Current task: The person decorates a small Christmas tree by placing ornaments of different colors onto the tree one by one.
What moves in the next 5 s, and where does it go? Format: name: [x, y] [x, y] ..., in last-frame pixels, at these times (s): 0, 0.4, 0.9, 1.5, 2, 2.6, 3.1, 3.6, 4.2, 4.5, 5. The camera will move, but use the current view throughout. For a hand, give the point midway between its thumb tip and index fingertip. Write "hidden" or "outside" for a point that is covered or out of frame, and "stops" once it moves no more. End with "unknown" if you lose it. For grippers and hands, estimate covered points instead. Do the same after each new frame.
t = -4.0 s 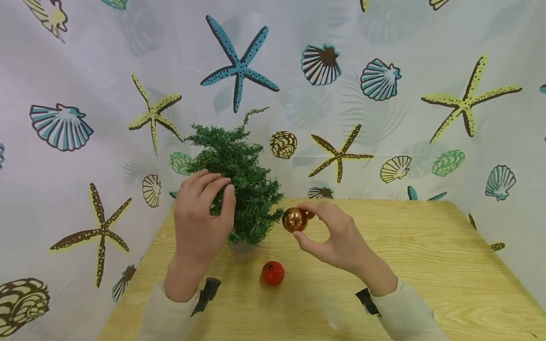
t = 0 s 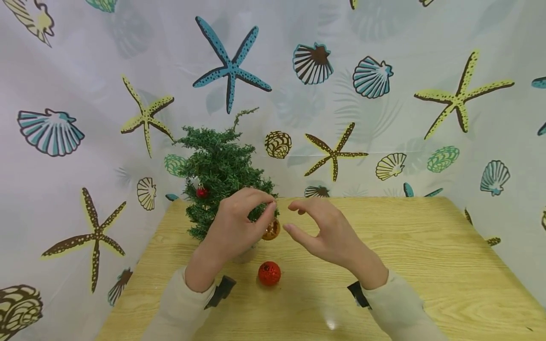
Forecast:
gold ball ornament: [270, 228] [274, 228] [274, 225] [272, 208] [266, 193] [262, 188] [260, 189] [261, 192] [262, 195] stops
left hand: [278, 204] [282, 207] [275, 204] [262, 184] [254, 174] [250, 170] [247, 169] [249, 172] [251, 174] [250, 175] [237, 176]
right hand: [287, 217] [280, 212] [278, 208] [273, 189] [266, 177] [263, 171] [260, 172] [260, 174] [260, 179] stops

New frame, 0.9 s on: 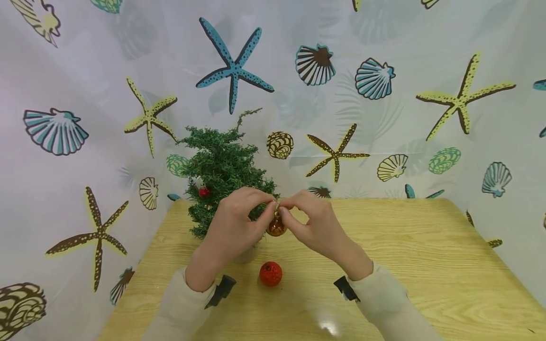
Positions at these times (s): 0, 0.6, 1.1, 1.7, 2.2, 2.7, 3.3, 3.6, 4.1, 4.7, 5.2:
gold ball ornament: [276, 224] [276, 208] [269, 192] [265, 187] [262, 188] [262, 191] [263, 194] [263, 194] stops
left hand: [278, 204] [264, 184] [256, 174] [252, 170] [250, 169] [252, 172] [254, 174] [253, 175] [240, 176] [226, 173] [236, 175]
right hand: [281, 208] [275, 189] [268, 178] [266, 172] [263, 172] [262, 175] [262, 179] [262, 179] [265, 180] [272, 187] [277, 192]

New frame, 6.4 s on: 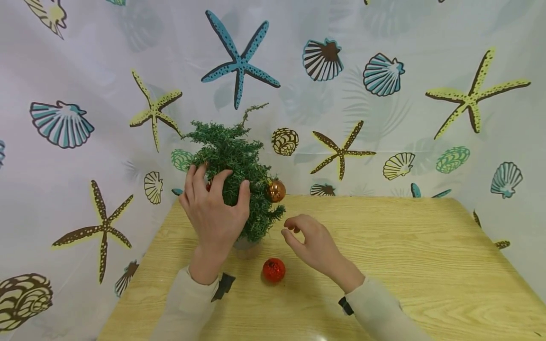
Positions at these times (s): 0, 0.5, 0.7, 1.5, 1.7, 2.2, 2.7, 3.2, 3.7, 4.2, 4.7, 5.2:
red ball ornament: [273, 270] [273, 270] [273, 270] [272, 269] [272, 269] [274, 270] [277, 265] [278, 259] [277, 249] [277, 232] [277, 225] [276, 219]
small potted Christmas tree: [233, 186] [233, 186] [233, 186] [232, 186] [232, 186] [232, 186] [229, 187] [225, 187] [222, 187] [223, 185] [221, 184] [218, 184]
left hand: [242, 176] [241, 176] [240, 177] [240, 177] [240, 176] [238, 177] [228, 181] [214, 179] [203, 172] [200, 167] [195, 167] [192, 168]
right hand: [285, 227] [274, 249] [271, 255] [269, 260] [270, 262] [273, 264] [276, 260] [277, 254] [277, 243] [280, 229] [282, 223] [282, 219]

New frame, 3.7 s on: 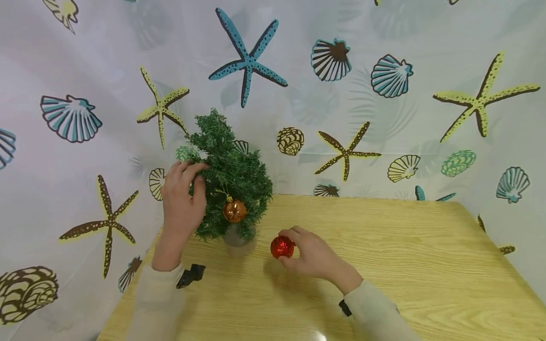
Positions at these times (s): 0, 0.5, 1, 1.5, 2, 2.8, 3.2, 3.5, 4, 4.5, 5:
red ball ornament: [282, 248] [284, 231] [285, 225] [285, 219] [287, 214] [287, 210] [288, 207] [288, 207] [288, 211] [286, 218] [277, 218]
left hand: [209, 170] [207, 165] [202, 164] [199, 165] [238, 179] [267, 193] [274, 198] [274, 201] [272, 195] [275, 193] [280, 195]
right hand: [281, 242] [284, 228] [287, 222] [287, 219] [290, 214] [290, 209] [292, 207] [292, 207] [291, 211] [288, 216] [288, 218]

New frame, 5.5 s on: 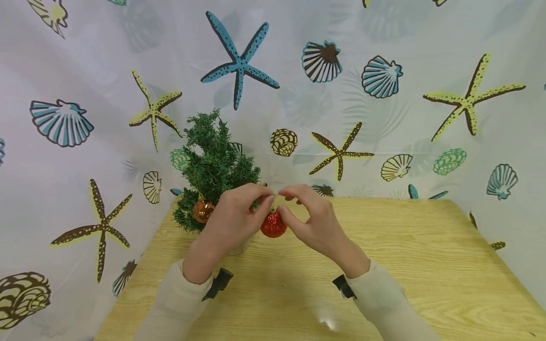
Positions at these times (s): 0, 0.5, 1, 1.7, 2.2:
red ball ornament: [273, 224] [271, 221] [264, 204] [262, 190] [262, 182]
left hand: [276, 198] [273, 195] [259, 177] [253, 159] [253, 162]
right hand: [280, 201] [272, 197] [265, 182] [259, 162] [258, 160]

